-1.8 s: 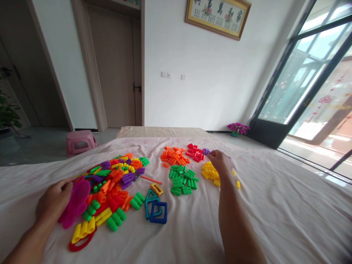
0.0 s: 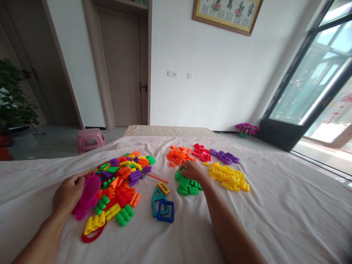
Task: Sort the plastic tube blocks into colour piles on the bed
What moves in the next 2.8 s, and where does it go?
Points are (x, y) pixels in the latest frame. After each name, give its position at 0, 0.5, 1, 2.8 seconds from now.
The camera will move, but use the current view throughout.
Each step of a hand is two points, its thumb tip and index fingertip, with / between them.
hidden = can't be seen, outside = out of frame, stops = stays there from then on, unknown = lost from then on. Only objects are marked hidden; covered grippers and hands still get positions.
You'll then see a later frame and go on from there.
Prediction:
magenta flower-shaped plate: (88, 196) (88, 195) (87, 196) (119, 193)
orange double tube block: (135, 199) (133, 201) (144, 182) hidden
left hand: (83, 176)/(86, 176) (84, 176)/(86, 175) (83, 176)/(86, 176) (128, 210)/(128, 186)
right hand: (183, 171)/(179, 170) (136, 207)/(131, 201) (147, 187)/(146, 180) (152, 185)/(149, 186)

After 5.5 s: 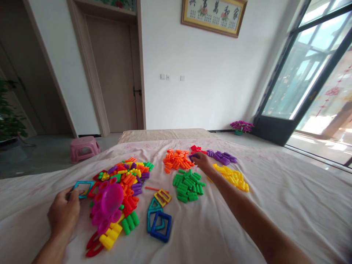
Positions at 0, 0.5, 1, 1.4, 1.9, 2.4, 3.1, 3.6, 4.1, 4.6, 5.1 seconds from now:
purple tube block: (193, 157) (213, 154) hidden hidden hidden hidden hidden hidden hidden hidden hidden
purple tube block: (136, 188) (136, 188) (136, 188) (136, 188) (137, 188) (142, 179) (218, 155) hidden hidden hidden hidden
purple tube block: hidden hidden hidden hidden hidden hidden (144, 176) (144, 176) (146, 176) (200, 154) hidden
light blue square tile: (83, 190) (85, 189) (88, 188) (90, 187) (90, 186) (88, 187) (89, 186) hidden hidden hidden hidden
right hand: (193, 158)/(192, 158) (218, 157)/(216, 155) (213, 155)/(212, 157) (175, 169)/(171, 168) (137, 192)/(137, 183) (141, 182)/(140, 177) (219, 154)/(217, 150) (157, 175)/(153, 174) (147, 178)/(148, 173) (201, 155)/(200, 153) (187, 161)/(183, 159)

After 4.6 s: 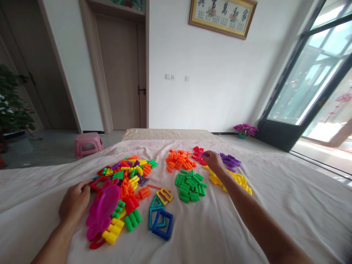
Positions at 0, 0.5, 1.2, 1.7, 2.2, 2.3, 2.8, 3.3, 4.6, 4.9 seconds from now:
purple tube block: (142, 181) (142, 181) (140, 175) (162, 163) hidden hidden hidden hidden hidden hidden
purple triangle tile: hidden hidden hidden (145, 181) (145, 181) (145, 181) (145, 181) (143, 188) stops
right hand: (205, 156)/(203, 154) (190, 162)/(186, 159) (140, 179)/(142, 179) (166, 166)/(164, 166) (206, 152)/(207, 154) (199, 154)/(200, 153) (154, 180)/(150, 178) (152, 187)/(145, 189) (177, 161)/(176, 156) (180, 160)/(178, 154)

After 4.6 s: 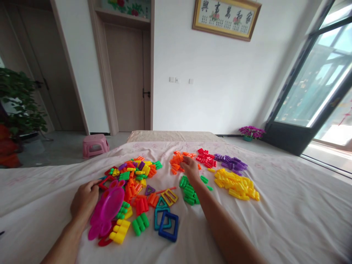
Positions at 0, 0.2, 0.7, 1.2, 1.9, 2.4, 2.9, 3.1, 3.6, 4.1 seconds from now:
orange double tube block: (153, 199) (153, 199) (152, 200) (152, 199) (184, 157) hidden hidden hidden hidden hidden
orange tube block: (141, 204) (141, 204) (141, 204) (141, 204) (141, 204) (141, 204) (138, 205) (138, 202) (183, 159) hidden
right hand: (181, 163)/(180, 158) (184, 162)/(183, 156) (148, 201)/(146, 194) (153, 205)/(148, 195) (184, 161)/(183, 155) (165, 177)/(160, 173) (147, 204)/(137, 200) (145, 206)/(142, 199) (180, 162)/(182, 156) (161, 181)/(156, 179)

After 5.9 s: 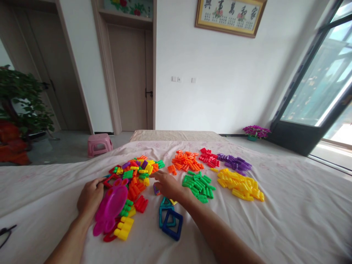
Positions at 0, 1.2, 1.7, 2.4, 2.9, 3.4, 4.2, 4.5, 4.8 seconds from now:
magenta flower-shaped plate: (113, 205) (113, 205) (113, 205) (121, 200) (132, 181) stops
blue and teal square tiles: (172, 224) (172, 224) (172, 224) (172, 224) (172, 224) (172, 224) (167, 217) (170, 217) (171, 217)
yellow triple tube block: (124, 228) (124, 228) (124, 228) (124, 227) (145, 196) (145, 197) stops
left hand: (100, 182)/(105, 180) (100, 183)/(105, 180) (102, 180)/(107, 178) (127, 228)/(123, 192) (149, 196)/(141, 177) (159, 210)/(160, 196) (168, 231)/(166, 206) (168, 228)/(168, 210) (168, 229)/(168, 209)
right hand: (158, 184)/(148, 177) (186, 153)/(188, 150) (158, 188)/(156, 182) (160, 192)/(156, 196) (162, 187)/(158, 193) (174, 180)/(166, 181) (175, 179)/(168, 183) (176, 178)/(169, 182) (177, 177)/(170, 181)

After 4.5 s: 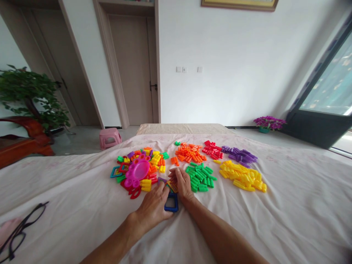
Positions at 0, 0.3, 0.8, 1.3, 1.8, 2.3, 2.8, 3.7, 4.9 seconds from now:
blue and teal square tiles: (171, 202) (172, 202) (165, 208) (158, 207) (109, 188) (98, 194) (98, 194) (98, 194) hidden
teal triangle tile: (166, 192) (166, 192) (166, 192) (166, 192) (166, 192) (166, 192) (151, 198) (126, 208) (116, 195)
yellow rectangular tiles: (172, 186) (172, 186) (172, 186) (172, 186) (172, 186) (172, 186) (174, 195) (123, 195) (99, 184)
thin orange stick: (168, 180) (168, 180) (168, 180) hidden hidden hidden hidden (128, 184) hidden
left hand: (170, 211)/(170, 196) (169, 212)/(170, 195) (160, 217)/(164, 204) (154, 216)/(159, 199) (107, 195)/(109, 186) (143, 200)/(151, 187) (171, 199)/(174, 191) (111, 198)/(124, 191) (112, 198)/(122, 197)

